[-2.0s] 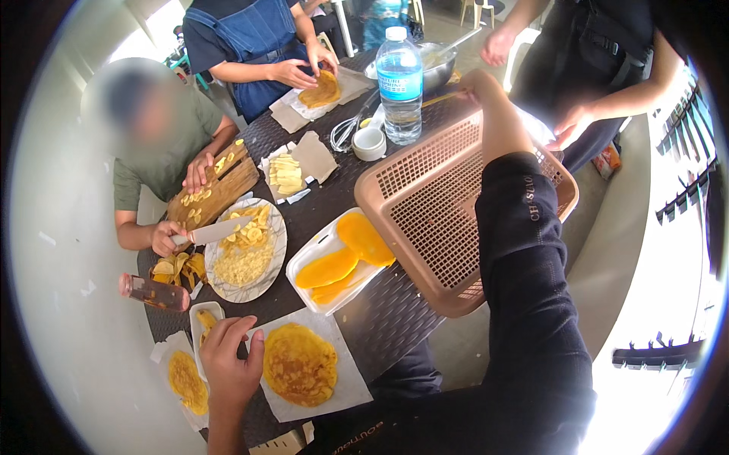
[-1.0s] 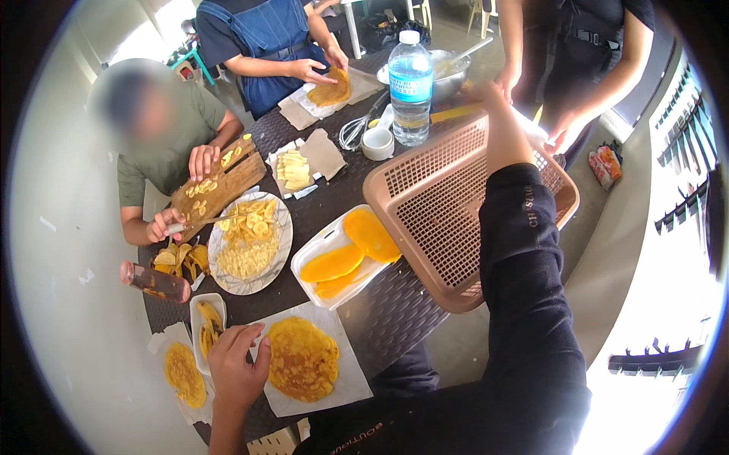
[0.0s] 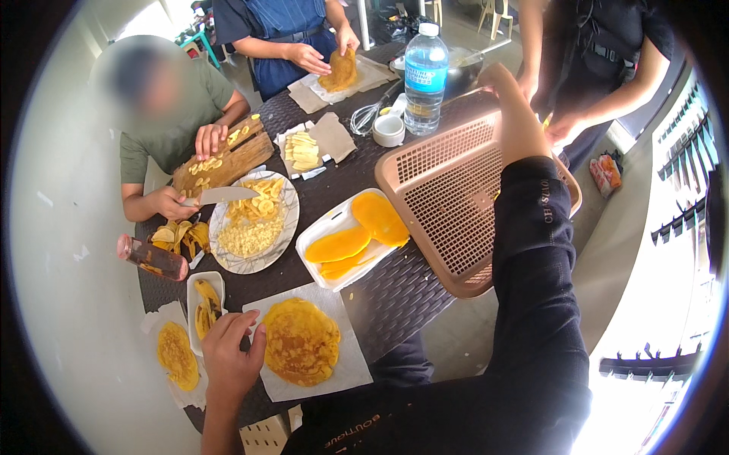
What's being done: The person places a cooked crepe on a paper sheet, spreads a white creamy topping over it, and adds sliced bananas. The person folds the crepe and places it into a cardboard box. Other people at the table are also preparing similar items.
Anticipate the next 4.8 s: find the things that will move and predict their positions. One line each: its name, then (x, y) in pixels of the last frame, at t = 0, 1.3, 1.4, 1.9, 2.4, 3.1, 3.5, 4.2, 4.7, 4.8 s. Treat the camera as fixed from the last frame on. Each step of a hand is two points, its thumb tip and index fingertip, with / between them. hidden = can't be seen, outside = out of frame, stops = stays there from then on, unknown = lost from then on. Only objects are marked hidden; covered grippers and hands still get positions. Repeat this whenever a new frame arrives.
flattened yellow hotcake mix box: (459, 96) (462, 84) (463, 87) (464, 85) (483, 76) (571, 114) (473, 251) (439, 332) stops
left hand: (260, 328)/(255, 316) (256, 325)/(253, 310) (256, 326)/(253, 310) (256, 327)/(252, 312) (261, 332)/(257, 318) (252, 352)/(246, 338) (250, 357)/(240, 342) (271, 331)/(262, 322) (281, 320)/(278, 319) (282, 320)/(278, 318)
right hand: (482, 90)/(484, 88) (484, 86)/(478, 86) (484, 87)/(478, 89) (488, 82)/(482, 85) (520, 66)/(514, 70) (622, 159)/(621, 120) (542, 310)/(557, 265) (496, 375)/(502, 378) (504, 382)/(513, 375) (503, 381)/(512, 375)

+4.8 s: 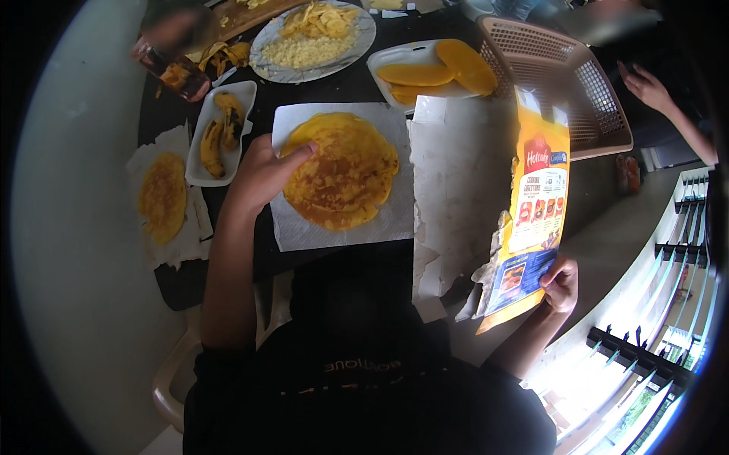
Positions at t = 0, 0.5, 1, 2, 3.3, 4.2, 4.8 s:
large round yellow crepe: (338, 171) (337, 171) (315, 177) (158, 209) (158, 217) (328, 226) (348, 219)
white paper towel: (344, 176) (344, 178) (318, 182) (170, 203) (165, 214) (332, 229) (354, 229)
flattened yellow hotcake mix box: (496, 208) (495, 207) (462, 208) (349, 206) (376, 235) (436, 249) (432, 246)
left hand: (315, 144)/(304, 149) (299, 138)/(311, 141) (270, 149)/(286, 142) (93, 198)/(117, 175) (97, 202)/(118, 172) (263, 169)/(297, 151) (331, 188)/(311, 163)
right hand: (540, 284)/(545, 282) (533, 285)/(539, 284) (522, 279)/(528, 277) (399, 268)/(383, 244) (468, 287)/(448, 258) (482, 278)/(462, 253) (470, 271)/(447, 254)

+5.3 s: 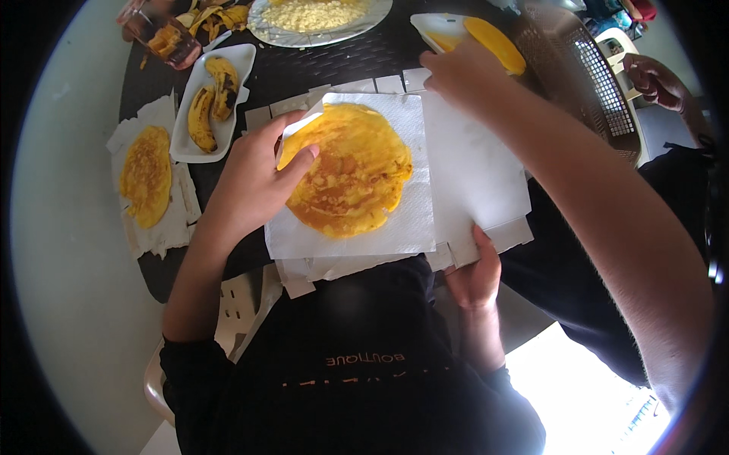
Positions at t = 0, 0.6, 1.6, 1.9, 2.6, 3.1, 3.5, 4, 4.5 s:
large round yellow crepe: (345, 169) (341, 166) (336, 158) (335, 160) (328, 163) stops
white paper towel: (352, 177) (350, 174) (342, 167) (342, 166) (332, 170) stops
flattened yellow hotcake mix box: (416, 176) (410, 167) (407, 149) stops
left hand: (313, 149)/(302, 117) (295, 154)/(289, 108) (273, 169)/(270, 135) (273, 164)/(272, 139) (282, 170)/(285, 147) (306, 205)/(307, 178) (310, 212)/(314, 183) stops
right hand: (478, 224)/(459, 206) (480, 217)/(459, 211) (444, 288)/(426, 258) (443, 295)/(425, 270) (386, 226)/(375, 199) (379, 206)/(381, 158) (383, 209)/(389, 160) (385, 206)/(394, 161) (384, 209)/(391, 169)

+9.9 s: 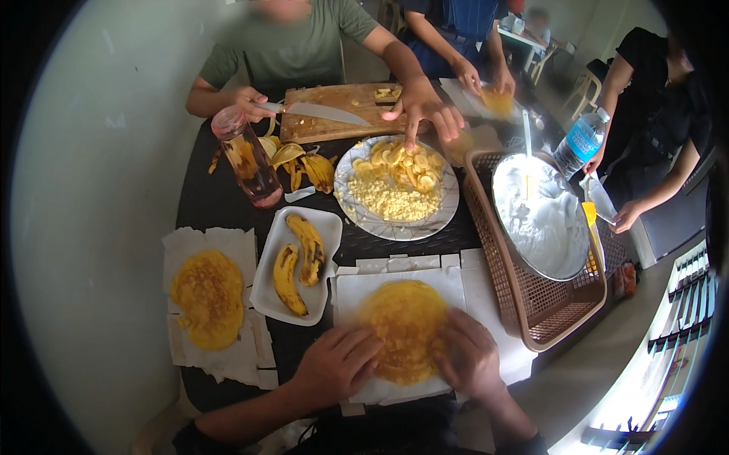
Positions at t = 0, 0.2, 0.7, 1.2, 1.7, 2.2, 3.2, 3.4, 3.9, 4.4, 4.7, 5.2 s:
left hand: (370, 362)/(379, 342) (371, 363)/(379, 341) (372, 360)/(380, 339) (360, 354)/(369, 333) (361, 336)/(377, 322) (388, 330)/(392, 321) (373, 362)/(386, 347) (373, 363)/(388, 348) (375, 365)/(388, 349) (374, 364)/(386, 348) (370, 364)/(382, 347) (376, 353)/(383, 323)

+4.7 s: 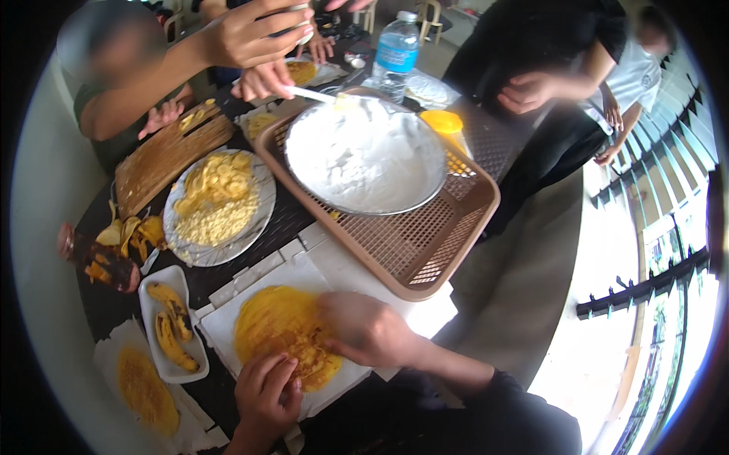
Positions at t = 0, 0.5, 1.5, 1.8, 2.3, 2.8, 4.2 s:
left hand: (293, 382)/(290, 363) (291, 371)/(279, 341) (289, 377)/(281, 349) (289, 377)/(281, 349) (298, 378)/(294, 348) (305, 377)/(298, 348) (301, 383)/(294, 354)
right hand: (331, 344)/(324, 316) (321, 349)/(311, 319) (320, 355)/(309, 323) (319, 354)/(312, 323) (330, 352)/(319, 321) stops

